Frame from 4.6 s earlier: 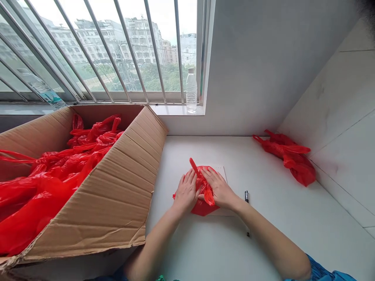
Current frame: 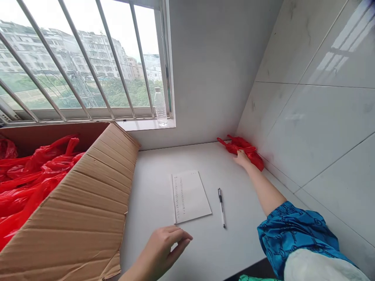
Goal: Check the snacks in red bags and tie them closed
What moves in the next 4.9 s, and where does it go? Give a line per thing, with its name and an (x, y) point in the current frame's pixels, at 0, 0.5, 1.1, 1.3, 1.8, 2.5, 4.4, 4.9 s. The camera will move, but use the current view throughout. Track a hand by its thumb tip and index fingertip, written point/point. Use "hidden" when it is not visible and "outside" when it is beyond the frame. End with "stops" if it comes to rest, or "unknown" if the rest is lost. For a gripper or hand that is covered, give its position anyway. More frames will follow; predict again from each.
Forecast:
red plastic snack bag: (236, 148) (188, 173) (186, 192) (186, 190) (191, 199) (192, 193) (190, 192) (189, 191)
left hand: (187, 239)/(192, 243) (180, 198)/(183, 188) (181, 195)/(184, 191) (169, 187)/(173, 185) (184, 191)/(186, 190) (181, 204)/(186, 207) (183, 201)/(181, 191) (177, 193)/(174, 184)
right hand: (230, 155)/(233, 150) (204, 172)/(200, 170) (191, 192)/(191, 193) (204, 180)/(204, 183) (200, 187)/(199, 186) (196, 190)/(195, 196) unknown

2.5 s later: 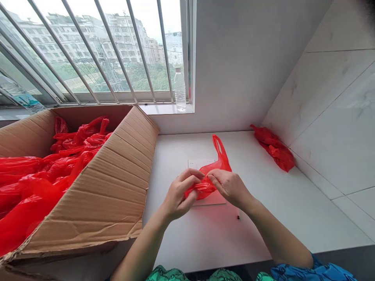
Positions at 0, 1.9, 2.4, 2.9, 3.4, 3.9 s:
left hand: (196, 188)/(202, 192) (197, 184)/(196, 175) (192, 176)/(189, 167) (190, 173)/(187, 165) (190, 173)/(192, 170) (191, 172)/(190, 178)

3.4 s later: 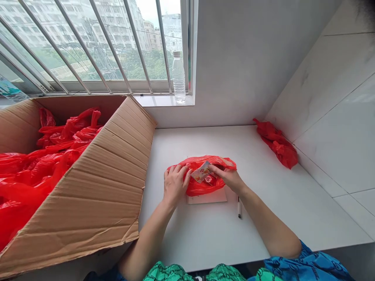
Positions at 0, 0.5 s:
left hand: (189, 171)/(191, 168) (191, 171)/(189, 176)

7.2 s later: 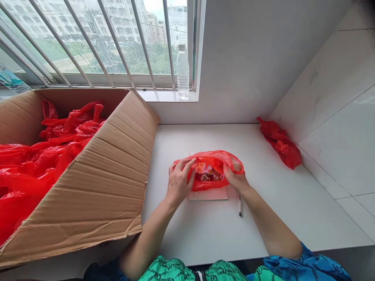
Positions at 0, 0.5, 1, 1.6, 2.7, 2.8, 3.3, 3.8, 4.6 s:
red plastic snack bag: (209, 171) (208, 172) (208, 171) (208, 171) (219, 180) (220, 181) (218, 180) (212, 181) (206, 183)
left hand: (193, 170)/(198, 160) (194, 171)/(199, 162) (196, 172)/(200, 164) (188, 168)/(191, 165) (172, 132)/(173, 130) (181, 130)/(183, 129) (213, 159)/(199, 132) (202, 154)/(205, 148) (177, 155)/(175, 152)
right hand: (224, 163)/(219, 165) (220, 164)/(218, 164) (213, 167)/(210, 163) (215, 174)/(208, 174) (255, 127)/(249, 121) (242, 137)/(239, 119) (216, 143)/(203, 141) (214, 159)/(208, 161) (239, 201)/(246, 203)

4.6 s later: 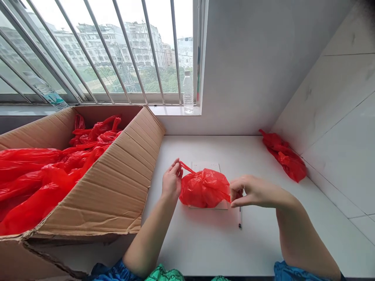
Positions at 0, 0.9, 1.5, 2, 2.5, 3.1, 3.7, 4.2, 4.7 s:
red plastic snack bag: (204, 189) (204, 195) (205, 196) (198, 232) outside outside hidden hidden hidden
red plastic snack bag: (293, 165) (293, 165) (293, 165) (293, 165) (293, 165) (293, 165) (293, 165) (289, 160) (228, 160)
left hand: (179, 162)/(178, 160) (205, 192)/(204, 177) (206, 193)/(204, 180) (211, 237)/(197, 217) outside (30, 138)/(15, 146) unknown
right hand: (233, 207)/(240, 209) (203, 201)/(203, 178) (203, 202)/(202, 180) (202, 220)/(204, 217) (227, 201)/(224, 197) (222, 194)/(219, 195) (237, 178)/(233, 179) (276, 168)/(285, 162) (247, 160)/(244, 156)

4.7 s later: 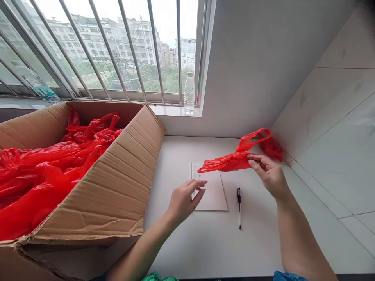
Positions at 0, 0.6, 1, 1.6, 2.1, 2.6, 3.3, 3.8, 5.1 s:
red plastic snack bag: (233, 161) (200, 169) (202, 169) (202, 169) (230, 167) (237, 165) (236, 165) (236, 165) (208, 167)
left hand: (202, 190)/(207, 186) (196, 184)/(198, 182) (197, 182)/(200, 182) (184, 173)/(181, 165) (186, 174)/(187, 167) (187, 175)/(186, 167) stops
right hand: (250, 162)/(246, 158) (212, 182)/(212, 182) (207, 185)/(205, 184) (220, 176)/(219, 177) (240, 165)/(241, 168) (250, 162)/(253, 166) (249, 163)/(252, 167) (248, 163)/(251, 167) (216, 183)/(214, 176)

